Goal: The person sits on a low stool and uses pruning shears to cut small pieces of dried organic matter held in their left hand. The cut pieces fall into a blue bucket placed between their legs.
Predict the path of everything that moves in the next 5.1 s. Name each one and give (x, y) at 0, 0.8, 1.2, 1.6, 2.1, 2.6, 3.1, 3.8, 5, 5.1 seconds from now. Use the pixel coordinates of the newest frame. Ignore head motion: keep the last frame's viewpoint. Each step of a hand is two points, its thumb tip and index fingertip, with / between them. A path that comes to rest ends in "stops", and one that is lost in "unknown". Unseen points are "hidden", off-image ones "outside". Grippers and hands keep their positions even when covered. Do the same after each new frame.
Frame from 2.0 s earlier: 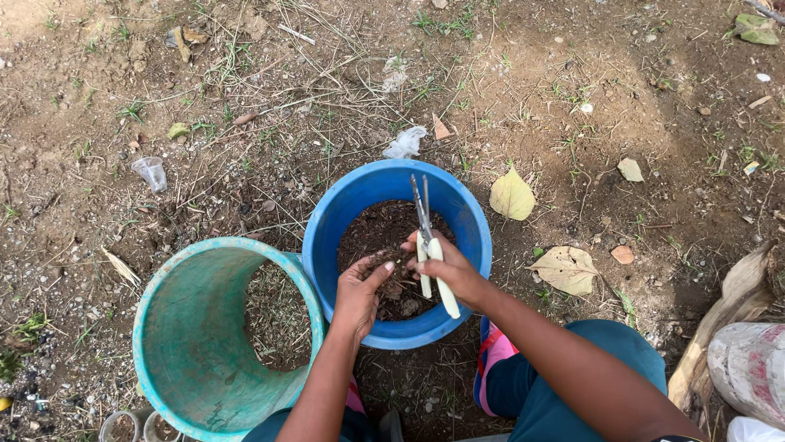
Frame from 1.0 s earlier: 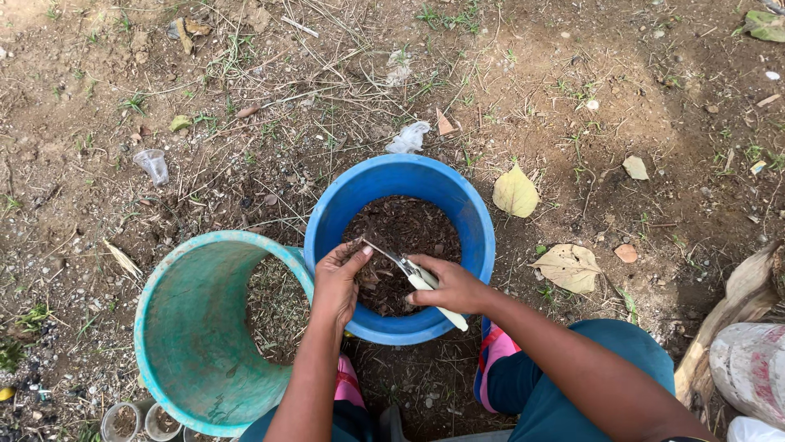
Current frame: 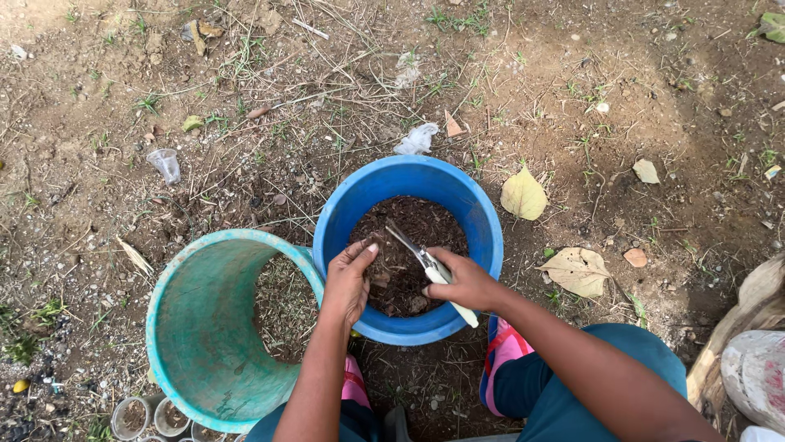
white-handled pruning shears: (432, 266) (424, 280) (441, 252) (424, 278) (424, 278) (429, 272) (424, 276) stops
small piece of dried brown plant matter: (372, 247) (371, 248) (372, 243) (380, 243) (381, 248) (371, 241) (390, 254) (379, 250) stops
left hand: (374, 247)/(377, 242) (381, 253)/(378, 248) (376, 249)/(372, 238) (382, 253)/(380, 241) (386, 255)/(385, 247) (371, 246)/(370, 235) (389, 256)/(387, 247) (381, 253)/(377, 239) stops
right hand: (427, 293)/(427, 252) (426, 302)/(420, 269) (428, 277)/(426, 249) (422, 300)/(418, 266) (424, 300)/(418, 269) (426, 295)/(419, 262) (424, 300)/(418, 267) (422, 301)/(414, 266) (421, 302)/(415, 269) (421, 302)/(418, 272)

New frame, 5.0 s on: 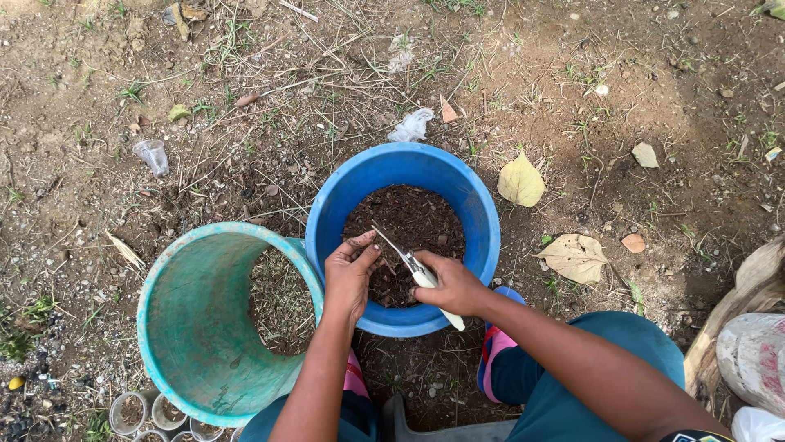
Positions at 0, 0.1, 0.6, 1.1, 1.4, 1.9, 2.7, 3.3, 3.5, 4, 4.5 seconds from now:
white-handled pruning shears: (418, 271) (418, 271) (418, 270) (419, 272) (417, 273) (416, 270) (417, 271) (426, 265) (420, 272) (420, 272) (432, 248)
small piece of dried brown plant matter: (375, 248) (375, 249) (380, 254) (376, 249) (375, 253) (380, 252) (378, 250) (363, 236) (377, 244) (387, 253) (370, 241)
left hand: (376, 247)/(375, 234) (374, 247)/(374, 235) (376, 248)/(375, 238) (373, 247)/(373, 239) (372, 245)/(373, 235) (376, 249)/(375, 240) (374, 247)/(371, 240) (360, 238)/(363, 231) (374, 245)/(375, 236) (387, 254)/(385, 244) (371, 244)/(366, 230)
right hand: (417, 294)/(411, 260) (417, 295)/(414, 264) (417, 290)/(413, 272) (417, 296)/(413, 254) (416, 296)/(411, 264) (418, 293)/(415, 268) (417, 294)/(411, 268) (418, 288)/(413, 254) (414, 297)/(411, 259) (418, 295)/(414, 259) (425, 270)/(416, 235)

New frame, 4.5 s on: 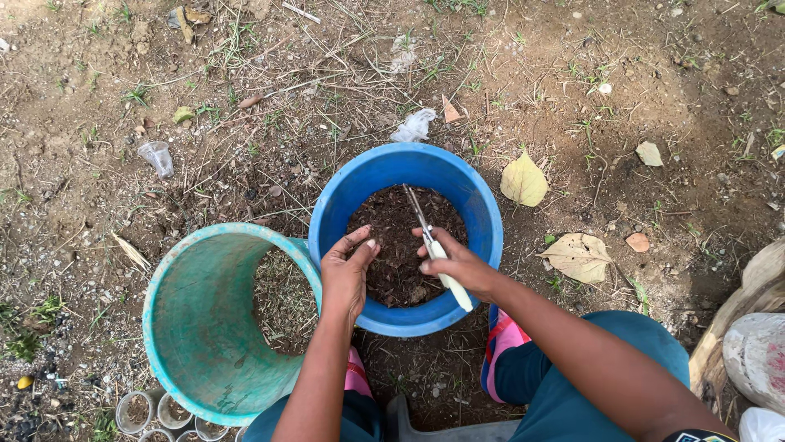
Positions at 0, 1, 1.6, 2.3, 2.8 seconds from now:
white-handled pruning shears: (434, 248) (434, 246) (429, 242) (415, 262) (416, 258)
left hand: (372, 244)/(368, 230) (366, 235)/(368, 230) (363, 231)/(365, 223) (373, 233)/(376, 231) (380, 236)/(382, 233)
right hand: (427, 269)/(418, 234) (418, 276)/(432, 232) (436, 271)/(424, 224) (422, 289)/(411, 250) (423, 284)/(415, 250)

